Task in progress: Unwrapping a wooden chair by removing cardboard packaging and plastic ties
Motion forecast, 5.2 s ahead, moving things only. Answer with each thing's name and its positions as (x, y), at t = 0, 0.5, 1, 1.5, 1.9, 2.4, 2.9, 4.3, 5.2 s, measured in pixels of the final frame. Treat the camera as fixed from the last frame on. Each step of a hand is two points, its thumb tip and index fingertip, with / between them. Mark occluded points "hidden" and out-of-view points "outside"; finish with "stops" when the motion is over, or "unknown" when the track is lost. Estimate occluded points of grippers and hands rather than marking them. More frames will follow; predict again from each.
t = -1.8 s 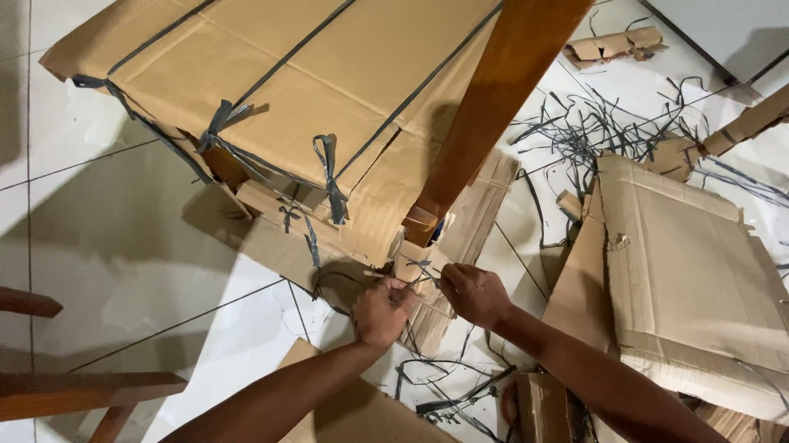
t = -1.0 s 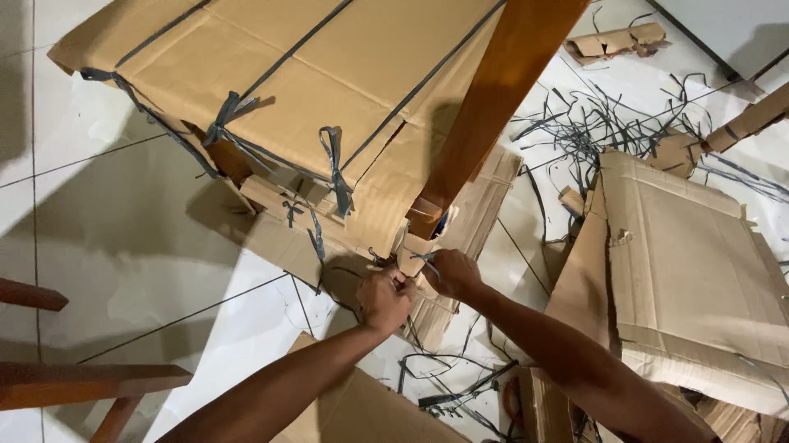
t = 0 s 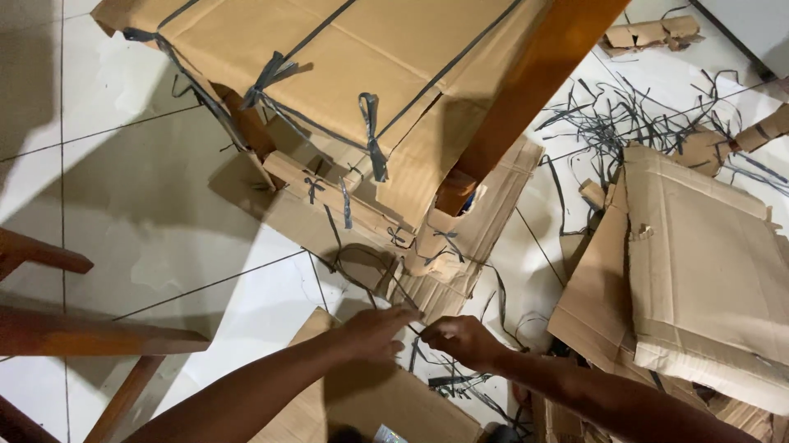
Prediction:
dark plastic tie: (417, 322) (417, 317) (423, 302) (456, 264) (443, 261) (427, 274) (426, 274) (445, 264) (429, 270)
left hand: (399, 345)/(418, 314) (401, 318)/(396, 329) (403, 304)/(394, 317) (388, 290)/(390, 295) (409, 294)/(406, 277) (423, 280)/(417, 280) (401, 277)/(403, 267) (402, 260)/(397, 268) (407, 290)/(405, 305)
right hand: (429, 342)/(425, 341) (459, 329)/(453, 312) (438, 301)/(437, 314) (499, 266)/(499, 275) (476, 253)/(470, 251) (433, 267)/(441, 265) (437, 274)/(436, 265) (439, 252)/(440, 247) (441, 286)/(443, 287)

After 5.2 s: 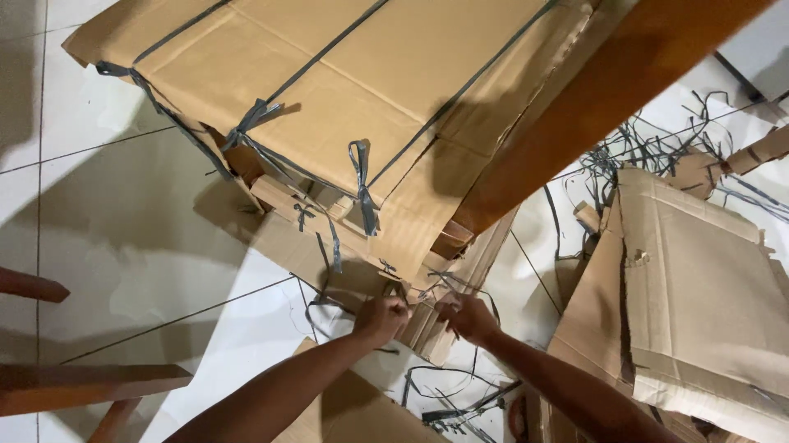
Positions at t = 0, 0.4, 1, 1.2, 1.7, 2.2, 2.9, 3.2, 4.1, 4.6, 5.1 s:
dark plastic tie: (427, 293) (418, 303) (409, 319) (413, 319) (409, 306) (409, 302) (413, 313) (412, 311) (411, 305) (414, 300) (417, 297)
left hand: (403, 314)/(401, 330) (411, 315)/(414, 314) (411, 323)/(404, 327) (412, 325)/(404, 329) (418, 333)/(409, 322) (399, 322)/(398, 319) (405, 313)/(402, 312) (406, 315)/(406, 317) (405, 328)/(407, 325) (403, 314)/(406, 315) (407, 312)/(412, 309)
right hand: (439, 310)/(440, 310) (422, 322)/(424, 329) (410, 349)/(404, 346) (420, 327)/(425, 338) (409, 312)/(408, 317) (418, 314)/(412, 314) (420, 346)/(416, 319) (427, 342)/(417, 329) (418, 313)/(413, 312) (419, 311)/(417, 315) (421, 306)/(416, 311)

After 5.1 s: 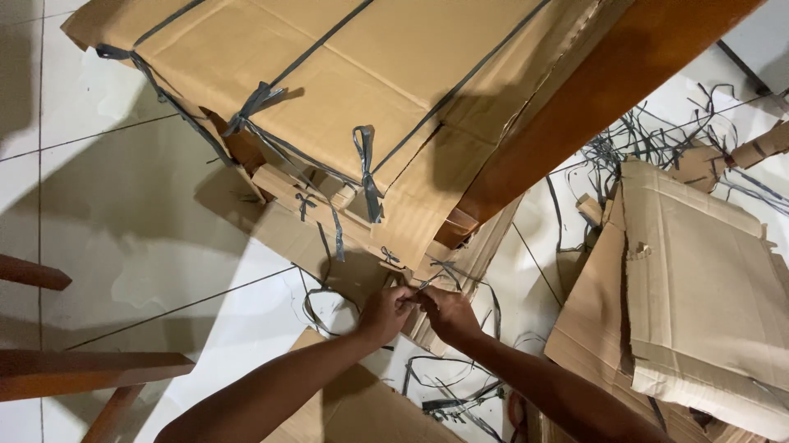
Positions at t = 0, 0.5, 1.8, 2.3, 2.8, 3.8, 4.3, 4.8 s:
left hand: (408, 305)/(413, 301) (417, 310)/(416, 297) (407, 298)/(405, 307) (400, 303)/(402, 303) (400, 290)/(417, 283) (399, 286)/(426, 279) (420, 302)/(425, 288) (416, 303)/(409, 316)
right hand: (422, 298)/(417, 303) (423, 306)/(416, 304) (442, 270)/(442, 285) (425, 284)/(435, 276) (442, 303)/(430, 298) (428, 290)/(428, 295) (432, 288)/(428, 289) (425, 300)/(419, 296)

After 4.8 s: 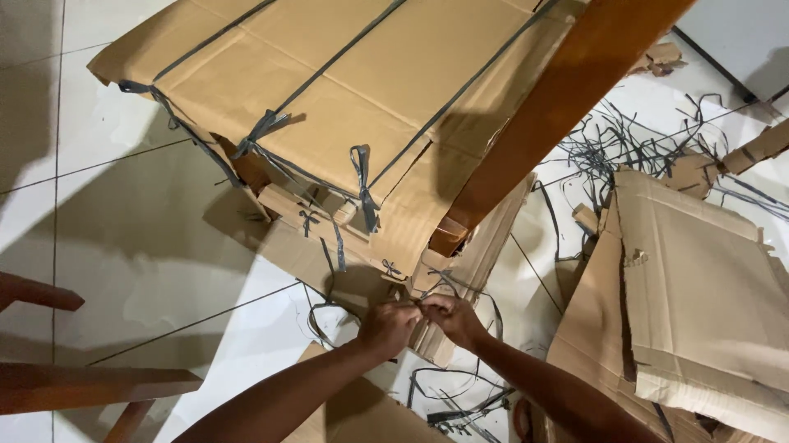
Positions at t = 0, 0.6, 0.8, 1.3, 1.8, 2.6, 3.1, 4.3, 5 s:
dark plastic tie: (420, 303) (418, 300) (414, 299) (415, 296) (419, 295) (418, 297) (417, 297) (432, 289) (434, 291)
left hand: (415, 313)/(409, 326) (405, 311)/(416, 309) (407, 305)/(404, 316) (413, 310)/(411, 314) (415, 309)/(408, 301) (408, 319)/(413, 314) (412, 310)/(412, 308) (410, 305)/(403, 309) (409, 303)/(400, 309)
right hand: (425, 311)/(418, 306) (423, 310)/(418, 310) (422, 314)/(415, 312) (425, 312)/(419, 312) (425, 309)/(421, 309) (424, 314)/(417, 309) (420, 314)/(418, 309) (450, 301)/(451, 301) (451, 313)/(445, 302)

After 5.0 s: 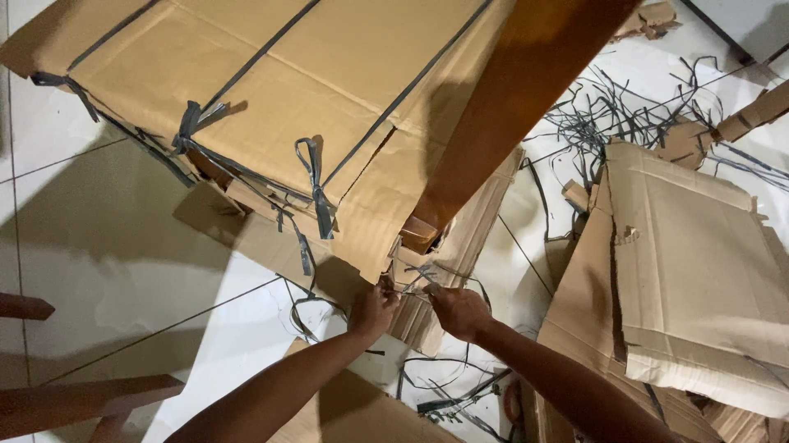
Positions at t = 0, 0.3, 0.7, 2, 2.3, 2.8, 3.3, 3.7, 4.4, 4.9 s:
wooden chair partly wrapped in cardboard: (357, 113) (357, 113) (357, 113) (353, 115) (344, 122) (345, 115) (343, 107) (353, 97) (359, 104) (367, 63)
dark plastic tie: (411, 290) (409, 290) (409, 290) (464, 288) stops
left hand: (393, 295)/(384, 301) (395, 294)/(387, 293) (398, 293)/(385, 289) (370, 283)/(356, 269) (390, 296)/(369, 266) (405, 292)/(385, 267) (420, 284)/(387, 232) (436, 244)/(392, 218) (438, 236)/(410, 225) (292, 196)/(314, 178)
right hand: (436, 304)/(430, 293) (437, 305)/(428, 295) (430, 305)/(422, 301) (414, 292)/(419, 249) (393, 292)/(405, 253) (396, 291)/(399, 248) (402, 276)/(406, 231) (507, 140)/(466, 143) (505, 113)/(479, 122) (449, 110)/(414, 123)

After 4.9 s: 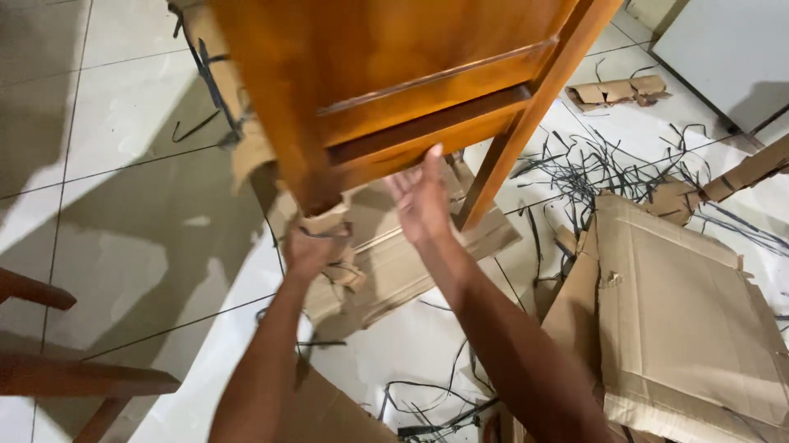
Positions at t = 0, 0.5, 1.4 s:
wooden chair partly wrapped in cardboard: (376, 98) (378, 83) (351, 110)
left hand: (303, 211)/(324, 196) (323, 212)/(281, 207) (269, 187)/(255, 183)
right hand: (445, 142)/(417, 152) (511, 167)/(503, 170) (437, 267)/(444, 258)

